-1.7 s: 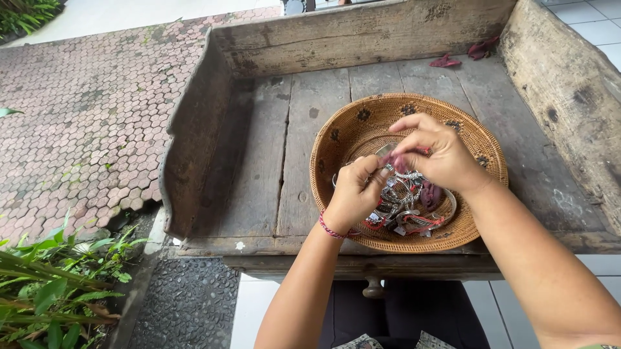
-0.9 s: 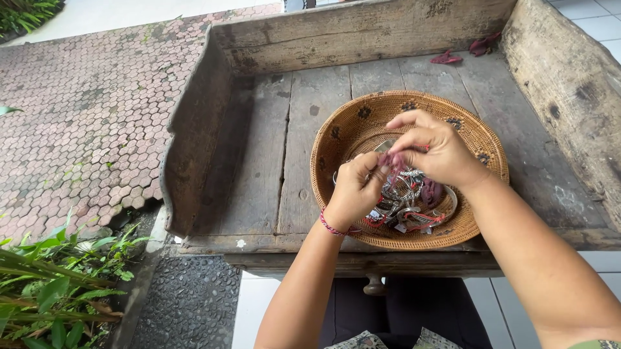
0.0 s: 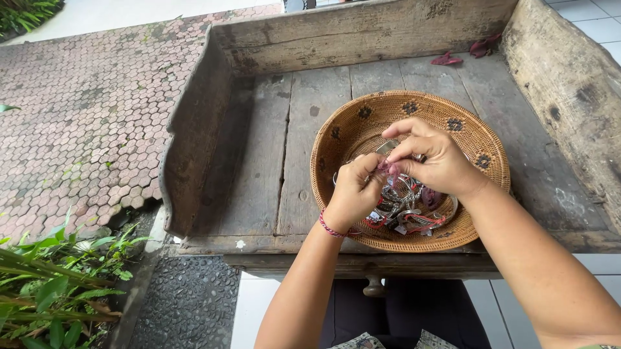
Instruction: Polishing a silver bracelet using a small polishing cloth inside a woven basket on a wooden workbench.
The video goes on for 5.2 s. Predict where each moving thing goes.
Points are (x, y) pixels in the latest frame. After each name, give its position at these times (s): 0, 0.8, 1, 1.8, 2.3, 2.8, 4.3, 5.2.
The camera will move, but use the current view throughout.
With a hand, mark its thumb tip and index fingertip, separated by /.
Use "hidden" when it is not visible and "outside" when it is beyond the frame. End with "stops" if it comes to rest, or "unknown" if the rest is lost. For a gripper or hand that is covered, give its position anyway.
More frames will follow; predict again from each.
engraved silver cuff bracelet: (382, 165) (388, 160) (383, 165) (393, 158) (383, 163) (391, 159) (387, 162) (385, 163)
small maroon polishing cloth: (392, 171) (401, 155) (393, 170) (406, 150) (392, 170) (405, 155) (399, 162) (395, 169)
right hand: (386, 168)/(389, 161) (396, 150)/(398, 145) (387, 170)/(389, 164) (404, 143)/(406, 141) (386, 165)/(388, 162) (397, 154)/(399, 150) (394, 161)/(396, 154) (390, 171)/(393, 165)

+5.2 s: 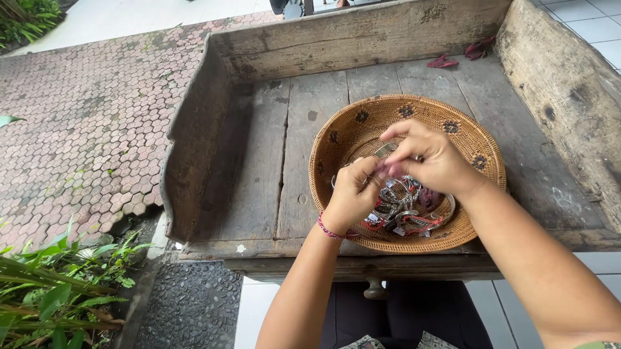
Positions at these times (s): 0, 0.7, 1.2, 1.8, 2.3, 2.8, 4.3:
engraved silver cuff bracelet: (380, 165) (393, 166) (379, 171) (383, 171) (390, 164) (380, 147) (392, 159)
small maroon polishing cloth: (391, 171) (409, 155) (392, 176) (392, 176) (406, 157) (399, 156) (403, 144)
left hand: (388, 168)/(386, 181) (390, 171)/(393, 179) (389, 169)/(392, 182) (390, 171)/(391, 188) (389, 172)/(393, 182) (383, 159)/(369, 138) (386, 168)/(390, 182)
right hand: (386, 172)/(388, 166) (402, 152)/(400, 152) (387, 175)/(386, 169) (385, 174)/(386, 169) (396, 151)/(395, 153) (393, 152)/(393, 149) (394, 138)/(398, 142)

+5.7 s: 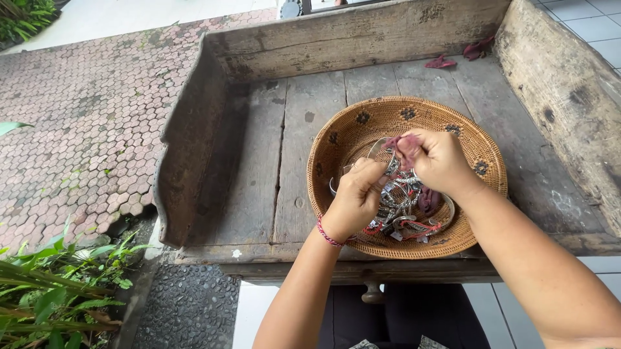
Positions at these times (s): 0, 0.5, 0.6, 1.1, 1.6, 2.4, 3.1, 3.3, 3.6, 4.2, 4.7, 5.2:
engraved silver cuff bracelet: (390, 164) (392, 161) (391, 159) (384, 163) (368, 152) (377, 157) (388, 162) (395, 169) (382, 170) (384, 169) (382, 175) (379, 173)
small maroon polishing cloth: (405, 148) (426, 139) (431, 137) (395, 148) (404, 149) (402, 156) (404, 148) (403, 156) (382, 166) (401, 160) (398, 170) (396, 163)
left hand: (384, 175)/(391, 180) (386, 175)/(391, 183) (380, 174)/(392, 181) (378, 171)/(391, 180) (363, 161)/(378, 167) (372, 169)/(385, 173) (386, 175)/(396, 174) (379, 170)/(381, 147) (393, 171)/(391, 161) (399, 190)/(386, 155) (400, 199)/(383, 156) (395, 195)/(380, 154)
right hand: (398, 136)/(397, 157) (412, 126)/(411, 145) (419, 127)/(409, 142) (392, 148)/(387, 139) (397, 146)/(396, 141) (395, 155)/(390, 147) (394, 145)/(399, 143) (396, 147)/(392, 149) (374, 160)/(377, 160) (388, 155)/(392, 156) (381, 182)/(383, 175) (393, 159)/(393, 160)

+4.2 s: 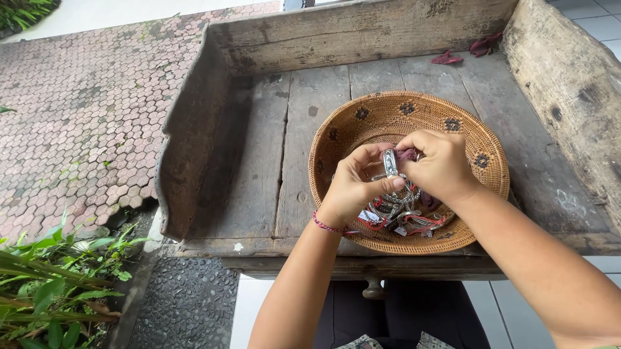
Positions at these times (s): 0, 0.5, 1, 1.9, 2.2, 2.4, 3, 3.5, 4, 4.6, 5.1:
small maroon polishing cloth: (408, 155) (403, 165) (402, 158) (408, 153) (403, 159) (400, 160) (403, 163) (400, 157) (398, 157) (402, 158) (397, 149)
left hand: (405, 185)/(393, 150) (406, 194)/(390, 150) (401, 190)/(386, 148) (410, 193)/(393, 148) (403, 185)/(387, 144) (402, 185)/(383, 142) (412, 189)/(396, 147) (406, 189)/(388, 146) (403, 180)/(383, 140) (415, 189)/(395, 149) (409, 188)/(388, 145)
right hand: (395, 150)/(398, 150) (386, 177)/(388, 169) (400, 153)/(399, 155) (392, 159)/(399, 155) (395, 162)/(394, 158) (386, 169)/(385, 170) (409, 157)/(402, 167) (394, 156)/(397, 151) (387, 166)/(386, 149) (399, 152)/(388, 151) (391, 153)/(394, 147)

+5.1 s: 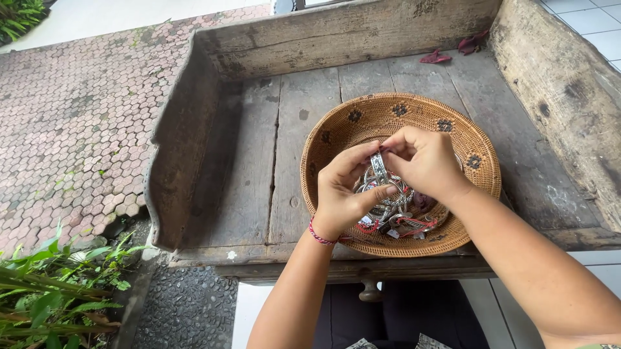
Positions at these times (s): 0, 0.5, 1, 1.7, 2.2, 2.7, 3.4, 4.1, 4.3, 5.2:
right hand: (381, 155)/(383, 149) (378, 145)/(381, 149) (379, 168)/(382, 165) (376, 165)/(381, 160) (376, 165)/(383, 164) (379, 152)/(383, 153) (376, 148)/(383, 149) (378, 165)/(385, 164) (378, 150)/(385, 157) (378, 159)/(386, 160)

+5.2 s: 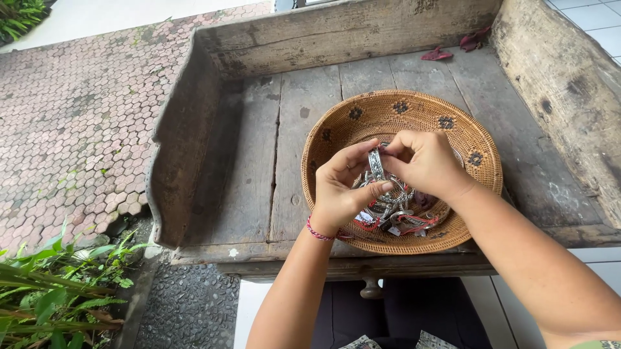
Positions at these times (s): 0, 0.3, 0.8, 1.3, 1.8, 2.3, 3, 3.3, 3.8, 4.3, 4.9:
engraved silver cuff bracelet: (376, 165) (379, 168) (380, 167) (378, 164) (380, 166) (377, 166) (371, 163) (382, 169) (386, 167) (393, 160) (393, 122)
small maroon polishing cloth: (384, 150) (385, 149) (385, 147) (384, 147) (388, 149) (385, 150) (382, 152) (389, 152) (395, 147) (403, 141) (410, 114)
left hand: (397, 187)/(376, 143) (392, 187)/(381, 154) (399, 190)/(381, 147) (399, 186)/(380, 145) (399, 190)/(380, 146) (397, 190)/(376, 145) (391, 183)/(377, 149) (401, 192)/(379, 147) (401, 193)/(384, 148) (406, 182)/(394, 140) (398, 150)/(395, 104)
right hand: (379, 156)/(387, 157) (381, 154)/(384, 155) (383, 147)/(386, 149) (379, 148)/(387, 152) (380, 157)/(386, 154) (375, 161)/(387, 162) (383, 152)/(387, 150) (381, 164)/(386, 163) (383, 158)/(385, 162) (389, 138)/(395, 142) (405, 120)/(406, 105)

